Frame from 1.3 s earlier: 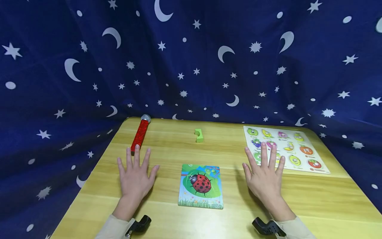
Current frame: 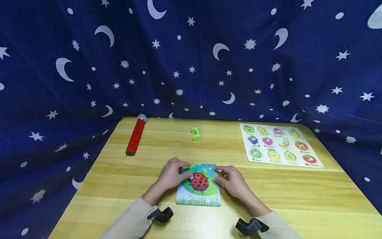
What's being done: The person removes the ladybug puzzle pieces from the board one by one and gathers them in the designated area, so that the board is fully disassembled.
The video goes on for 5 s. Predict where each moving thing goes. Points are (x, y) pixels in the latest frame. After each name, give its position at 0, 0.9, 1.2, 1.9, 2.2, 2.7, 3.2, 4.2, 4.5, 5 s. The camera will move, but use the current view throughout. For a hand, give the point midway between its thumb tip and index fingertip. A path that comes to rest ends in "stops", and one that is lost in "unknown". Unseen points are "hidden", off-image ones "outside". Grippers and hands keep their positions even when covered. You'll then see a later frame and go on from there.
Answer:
left hand: (195, 172) (200, 175) (198, 175) (196, 179) stops

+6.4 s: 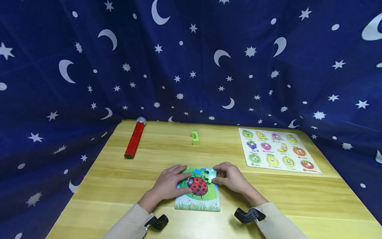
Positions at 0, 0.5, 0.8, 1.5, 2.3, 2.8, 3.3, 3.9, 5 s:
blue corner puzzle piece with green spots: (210, 175) (249, 180) (262, 185) (264, 187) stops
right hand: (218, 177) (256, 183) (269, 188) (272, 190) (273, 189) (269, 183) (206, 181) stops

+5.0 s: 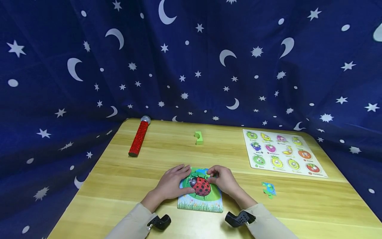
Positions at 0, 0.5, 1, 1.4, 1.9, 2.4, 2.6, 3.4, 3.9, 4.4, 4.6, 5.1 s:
blue, green and red edge puzzle piece: (202, 173) (202, 173) (202, 174) (203, 174) (238, 178) (246, 183) (246, 179) (247, 181) stops
right hand: (212, 180) (212, 179) (212, 180) (213, 179) (250, 184) (259, 188) (258, 186) (260, 186) stops

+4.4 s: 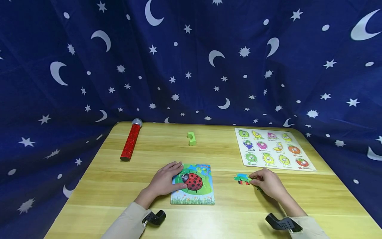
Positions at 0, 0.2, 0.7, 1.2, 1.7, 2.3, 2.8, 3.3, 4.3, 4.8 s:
right hand: (256, 183) (255, 183) (255, 184) (259, 176) (202, 177) (189, 177) stops

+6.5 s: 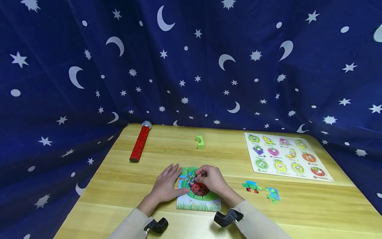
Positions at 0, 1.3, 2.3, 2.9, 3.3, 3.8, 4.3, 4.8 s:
ladybug puzzle board: (199, 188) (199, 188) (199, 188) (199, 188) (199, 188) (199, 188) (195, 190) (187, 190)
green corner puzzle piece with ladybug eyes: (193, 175) (209, 176) (211, 172) (209, 173) (210, 172) (208, 173) (218, 163) (233, 182)
right hand: (200, 179) (216, 179) (217, 175) (214, 175) (214, 174) (214, 174) (225, 166) (240, 184)

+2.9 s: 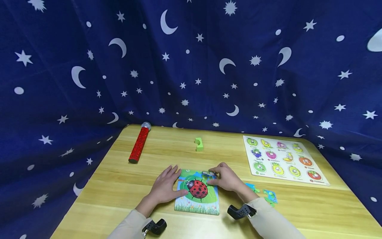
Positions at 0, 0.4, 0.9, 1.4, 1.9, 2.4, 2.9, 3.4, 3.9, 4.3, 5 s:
ladybug puzzle board: (197, 191) (197, 191) (197, 191) (194, 192) (186, 191) (186, 191) (186, 191) (186, 191) (186, 191) (186, 191) (189, 196)
green corner puzzle piece with ladybug eyes: (208, 175) (209, 173) (208, 175) (217, 164) (232, 184) (226, 184) (226, 184) (225, 184) (228, 185) (230, 185) (230, 187)
right hand: (213, 177) (213, 175) (213, 176) (224, 168) (239, 186) (237, 183) (244, 184) (231, 188) (234, 187) (237, 188) (207, 199)

